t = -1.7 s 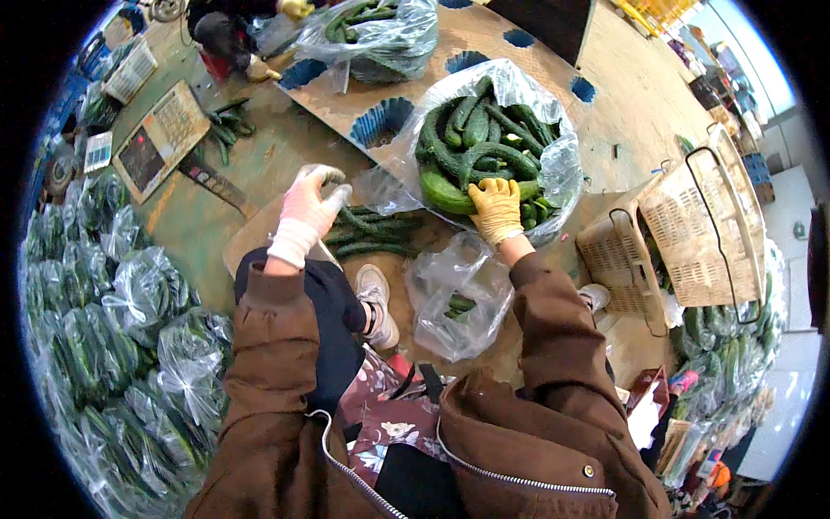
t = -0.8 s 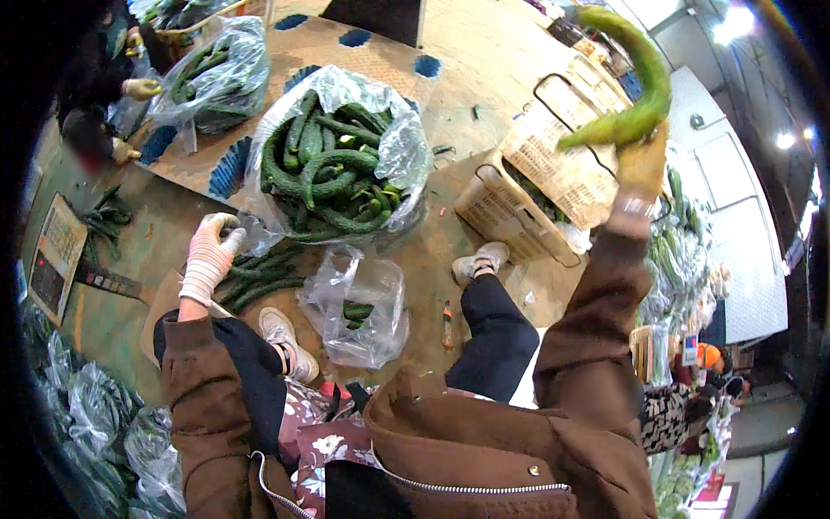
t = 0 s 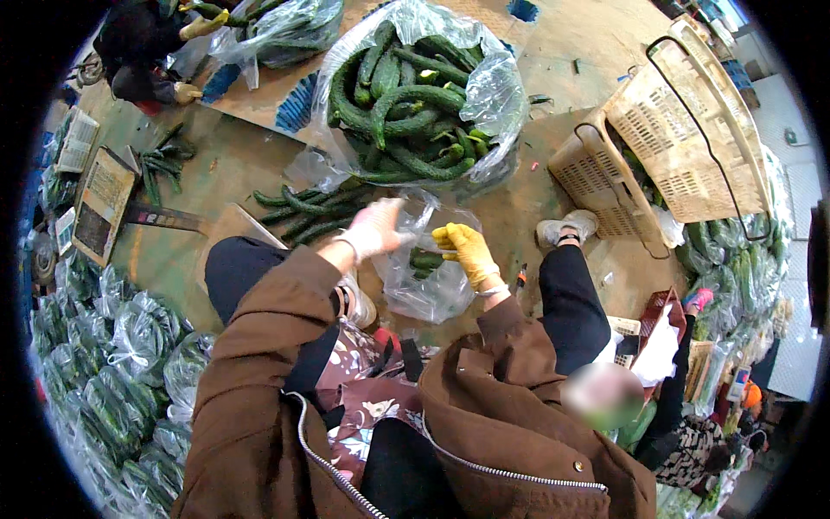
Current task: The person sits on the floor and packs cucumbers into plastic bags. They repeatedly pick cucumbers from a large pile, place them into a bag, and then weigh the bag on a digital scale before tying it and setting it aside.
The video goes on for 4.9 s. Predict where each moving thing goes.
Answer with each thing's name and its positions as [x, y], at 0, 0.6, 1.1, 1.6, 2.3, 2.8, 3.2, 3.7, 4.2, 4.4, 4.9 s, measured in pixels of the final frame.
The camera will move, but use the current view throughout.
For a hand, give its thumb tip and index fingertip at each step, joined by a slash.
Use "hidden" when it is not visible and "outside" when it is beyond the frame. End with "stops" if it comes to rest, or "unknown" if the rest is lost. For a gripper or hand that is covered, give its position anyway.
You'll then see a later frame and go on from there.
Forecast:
small clear plastic bag: [425, 263] [428, 273] [458, 273] [460, 275] [455, 262] [453, 265] stops
small curved green cucumber: hidden hidden hidden hidden hidden hidden [435, 64] [457, 80] [437, 81] stops
left hand: [410, 237]/[400, 203] [363, 270]/[362, 262] [395, 246]/[395, 242] [422, 272]/[417, 264] [421, 272]/[411, 263] [424, 279]/[416, 273] [417, 267]/[409, 260] [423, 269]/[417, 260] [422, 272]/[414, 265] [422, 268]/[415, 261] [418, 271]/[409, 266]
right hand: [453, 225]/[441, 234] [467, 290]/[475, 270] [513, 307]/[507, 282] [519, 130]/[532, 108] [522, 149]/[525, 154] [501, 77]/[501, 70] [457, 83]/[436, 71] [477, 90]/[477, 74] [485, 87]/[493, 59] [473, 83]/[481, 64] [463, 95]/[456, 63]

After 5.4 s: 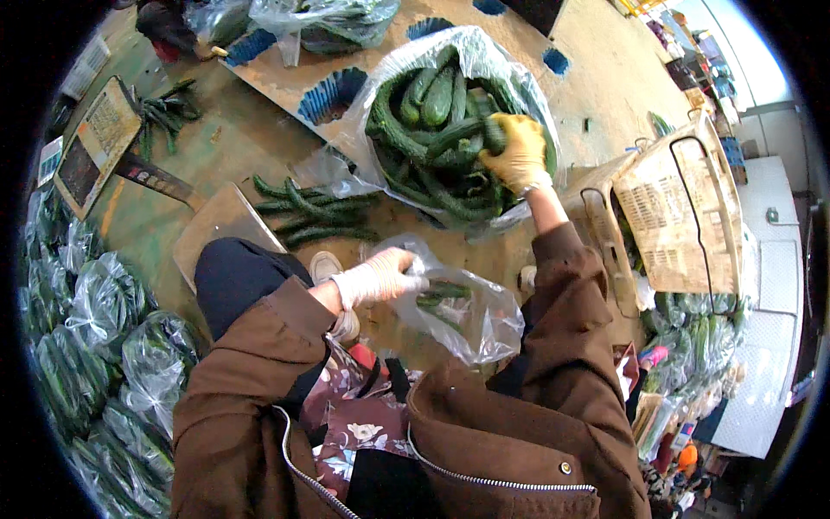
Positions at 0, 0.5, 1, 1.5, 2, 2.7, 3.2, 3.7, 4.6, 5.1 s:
small clear plastic bag: [460, 308] [458, 316] [455, 295] [438, 285] [449, 282] [437, 280] [440, 281] [455, 297] [435, 297] [429, 299]
bunch of curved dark cucumbers: [469, 130] [455, 295] [446, 289] [446, 289] [446, 289] [446, 289] hidden hidden hidden hidden
slender dark bumpy cucumber: hidden [433, 140] [433, 140] [429, 138] [535, 66] [517, 130] stops
long thick curved cucumber: [396, 135] [396, 135] [396, 135] [396, 135] [396, 135] [396, 130] [532, 200] [421, 288] hidden hidden
left hand: [425, 285]/[418, 279] [420, 289]/[433, 254] [420, 304]/[430, 278] [417, 305]/[415, 296] [417, 306]/[414, 301] [427, 302]/[425, 295] [406, 251]/[408, 255] [402, 264]/[412, 241] [410, 293]/[403, 281] [409, 293]/[403, 277]
right hand: [491, 153]/[499, 122] [454, 305]/[476, 271] [496, 274]/[489, 262] [435, 162]/[439, 140] [518, 84]/[540, 79] [415, 155]/[426, 136] [576, 293]/[558, 253] [424, 316]/[425, 300] [453, 166]/[466, 152] [438, 194]/[430, 156]

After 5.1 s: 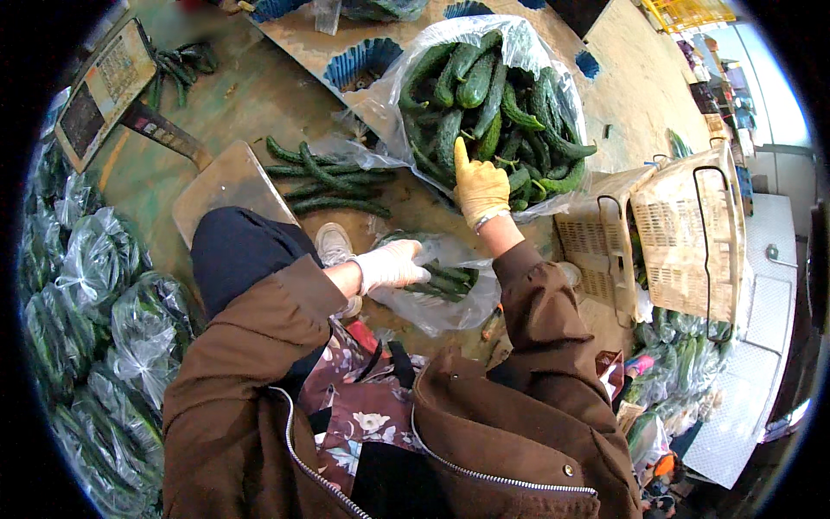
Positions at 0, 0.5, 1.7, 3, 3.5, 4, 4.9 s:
small clear plastic bag: [444, 285] [441, 283] [453, 281] [454, 290] [451, 283] [466, 273] [464, 269]
thick dark cucumber: [447, 140] [459, 142] [444, 289] hidden hidden hidden hidden
pair of long cucumbers: [482, 86] [482, 86] [482, 86] [569, 174] [483, 286] [433, 249] [435, 264]
left hand: [425, 277]/[419, 259] [402, 265]/[393, 260] [416, 265]/[407, 266] [439, 257]/[433, 258] [419, 226]/[417, 222] [418, 248]/[423, 227] [415, 249]/[410, 258]
right hand: [465, 179]/[463, 140] [484, 181]/[478, 141] [461, 333]/[460, 306] [605, 248]/[593, 223] [541, 317]/[526, 300] [465, 305]/[466, 301] [475, 297]/[480, 270]

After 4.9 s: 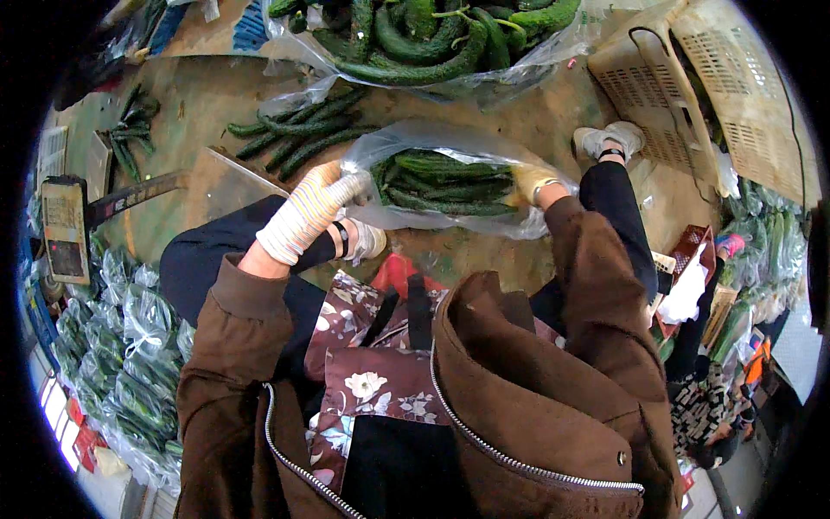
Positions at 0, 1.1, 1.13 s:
small clear plastic bag: [447, 179] [426, 192] [429, 192]
left hand: [367, 181]/[372, 191] [443, 200]/[433, 194] [447, 199]/[436, 193]
right hand: [513, 192]/[509, 158] outside outside

